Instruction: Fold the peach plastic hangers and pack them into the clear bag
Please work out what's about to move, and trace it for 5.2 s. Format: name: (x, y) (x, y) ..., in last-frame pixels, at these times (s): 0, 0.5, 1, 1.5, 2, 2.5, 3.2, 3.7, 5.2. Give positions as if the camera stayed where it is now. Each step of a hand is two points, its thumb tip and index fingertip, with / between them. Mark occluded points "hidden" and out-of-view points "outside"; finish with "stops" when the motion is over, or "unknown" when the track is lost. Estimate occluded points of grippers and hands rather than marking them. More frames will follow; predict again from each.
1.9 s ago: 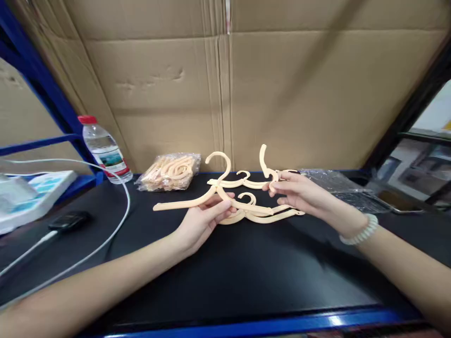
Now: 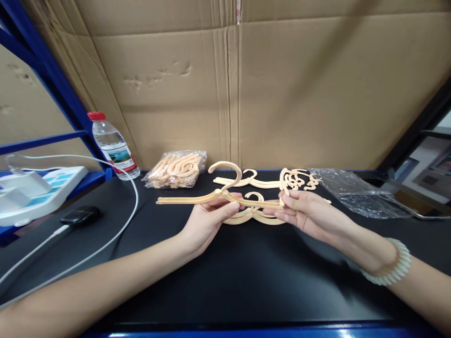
peach plastic hanger: (222, 194) (219, 191) (217, 187) (215, 187) (236, 191) (254, 211) (256, 213) (256, 211) (250, 205)
peach hanger end piece: (283, 188) (287, 184) (296, 181) (295, 180) (314, 196) (325, 206) (320, 206) (320, 206) (308, 204)
left hand: (241, 205)/(240, 201) (240, 203)/(240, 197) (238, 199)/(236, 195) (234, 197)/(232, 195) (222, 188)/(227, 187) (225, 225)/(223, 217) (225, 227)/(225, 224) (225, 225)/(229, 223) (219, 195)/(220, 186)
right hand: (277, 196)/(286, 203) (277, 197)/(286, 202) (279, 197)/(286, 200) (291, 180)/(292, 187) (329, 196)/(313, 192) (336, 207)/(333, 207) (328, 208)/(330, 207) (327, 208)/(328, 205) (303, 184)/(297, 182)

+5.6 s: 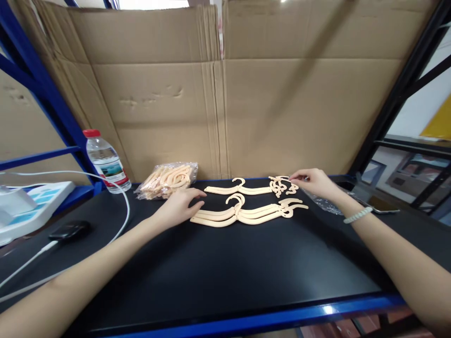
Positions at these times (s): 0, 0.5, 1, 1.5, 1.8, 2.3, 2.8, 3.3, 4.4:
peach plastic hanger: (239, 187) (239, 187) (238, 188) (236, 183) (243, 167) (223, 191) (223, 190) (221, 189) (214, 186)
peach hanger end piece: hidden hidden hidden hidden hidden hidden (293, 187) (289, 187) (273, 171)
left hand: (204, 202)/(207, 198) (210, 196)/(219, 190) (210, 193)/(215, 193) (210, 186)/(212, 187) (216, 181)/(217, 174) (234, 196)/(234, 192) (233, 194)/(233, 190) (230, 193)/(230, 188) (226, 191)/(227, 188)
right hand: (291, 180)/(290, 182) (260, 191)/(259, 192) (257, 191)/(257, 188) (262, 185)/(264, 186) (265, 188)/(262, 187) (257, 200)/(255, 200) (298, 187)/(295, 187) (289, 189)/(288, 190) (268, 186)/(268, 181)

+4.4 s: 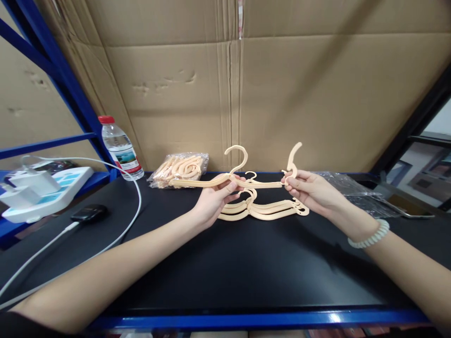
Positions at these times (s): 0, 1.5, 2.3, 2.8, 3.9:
peach plastic hanger: (232, 177) (238, 185) (234, 180) (231, 181) (250, 207)
peach hanger end piece: (292, 164) (290, 178) (298, 175) (295, 169) (312, 203)
left hand: (241, 183)/(241, 180) (246, 190)/(245, 185) (243, 184)/(242, 184) (241, 184)/(239, 185) (217, 222)/(217, 216)
right hand: (286, 180)/(285, 175) (280, 185)/(284, 187) (278, 182)/(287, 186) (284, 180)/(286, 177) (325, 203)/(322, 202)

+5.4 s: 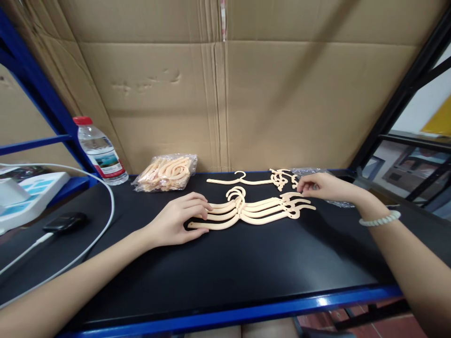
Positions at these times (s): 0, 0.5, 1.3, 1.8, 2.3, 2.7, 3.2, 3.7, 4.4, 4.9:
peach plastic hanger: (240, 180) (240, 180) (240, 180) (240, 180) (240, 180) (240, 180) (240, 163) (225, 180) (225, 179) (221, 177)
left hand: (207, 227)/(209, 222) (201, 204)/(203, 199) (204, 196)/(208, 194) (197, 194)/(203, 191) (213, 185)/(222, 176) (221, 186)/(221, 180) (216, 174)/(215, 168) (241, 190)/(241, 184) stops
right hand: (303, 193)/(301, 194) (301, 179)/(300, 182) (290, 175)/(289, 179) (312, 170)/(302, 173) (271, 179)/(268, 179) (262, 182)/(262, 179) (270, 176)/(270, 177) (262, 202)/(270, 196) (292, 179)/(305, 187) (294, 183)/(300, 185)

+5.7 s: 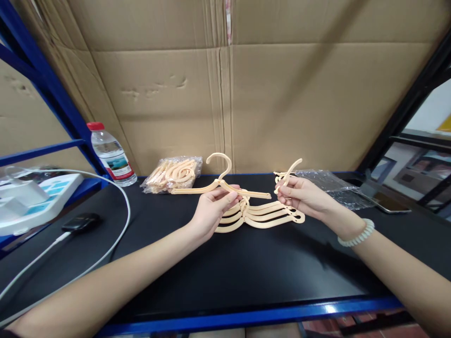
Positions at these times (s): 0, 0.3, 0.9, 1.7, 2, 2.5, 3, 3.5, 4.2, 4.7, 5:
peach plastic hanger: (219, 183) (222, 185) (223, 188) (221, 187) (219, 186) (218, 187) (219, 188) (220, 186) (244, 214) (244, 219) (244, 220)
peach hanger end piece: (286, 177) (277, 186) (277, 185) (280, 180) (283, 182) (288, 184) (286, 185) (290, 188) (307, 204) (304, 210) (305, 211)
left hand: (241, 193)/(239, 188) (242, 194)/(240, 190) (242, 198)/(242, 194) (240, 196)/(242, 192) (239, 194)/(240, 192) (239, 194)/(238, 193) (239, 195)/(238, 195) (227, 183)/(228, 183) (210, 221)/(209, 215) (208, 240)/(205, 238) (208, 237)/(204, 237)
right hand: (278, 190)/(279, 190) (274, 192)/(277, 196) (271, 195)/(278, 198) (268, 194)/(274, 194) (267, 195)/(275, 195) (270, 192)/(275, 195) (291, 172)/(290, 177) (297, 187)/(294, 187) (317, 200)/(314, 202) (311, 211)/(315, 211) (310, 212)/(313, 211)

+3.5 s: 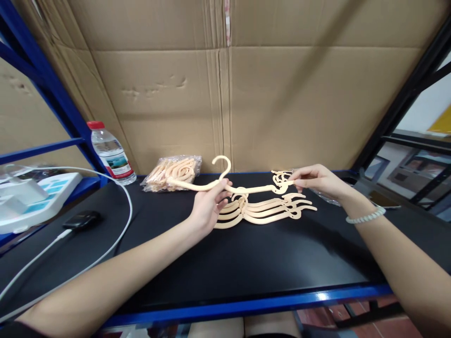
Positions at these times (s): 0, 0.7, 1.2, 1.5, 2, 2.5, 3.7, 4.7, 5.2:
peach plastic hanger: (243, 207) (243, 207) (243, 207) (243, 207) (243, 207) (245, 209) (245, 189) stops
peach plastic hanger: (242, 213) (242, 213) (242, 213) (242, 213) (244, 221) (245, 219) (244, 197) stops
peach plastic hanger: (221, 183) (244, 209) (243, 214) (244, 215) (244, 215) (245, 213) (244, 193) stops
peach plastic hanger: (243, 210) (243, 210) (243, 210) (243, 210) (243, 210) (246, 212) (245, 192) stops
peach plastic hanger: (244, 200) (244, 200) (244, 200) (244, 200) (244, 200) (245, 202) (244, 184) stops
peach hanger end piece: (295, 202) (295, 202) (295, 202) (295, 202) (295, 202) (297, 204) (293, 192) (289, 192) (289, 192)
peach hanger end piece: (298, 210) (298, 210) (298, 210) (298, 210) (308, 224) (306, 216) (301, 198) (294, 197) (294, 197)
peach hanger end piece: (287, 185) (304, 200) (301, 206) (301, 207) (301, 211) (300, 211) (297, 195) (291, 195) (291, 195)
peach hanger end piece: hidden (281, 180) (281, 180) (281, 180) (281, 180) (281, 180) (281, 180) (271, 175) (264, 175)
left hand: (227, 181)/(228, 181) (210, 217)/(209, 212) (209, 235)/(206, 234) (209, 232)/(205, 232) (208, 231)/(204, 233) (214, 228)/(222, 216) (244, 202)/(240, 188) (242, 244)/(247, 223) (242, 243)/(249, 226)
right hand: (293, 184)/(291, 184) (312, 197)/(310, 199) (307, 207)/(310, 207) (306, 209)/(309, 207) (314, 222)/(303, 203) (297, 204)/(291, 196) (258, 204)/(259, 187) (267, 179)/(268, 175) (261, 175)/(261, 174)

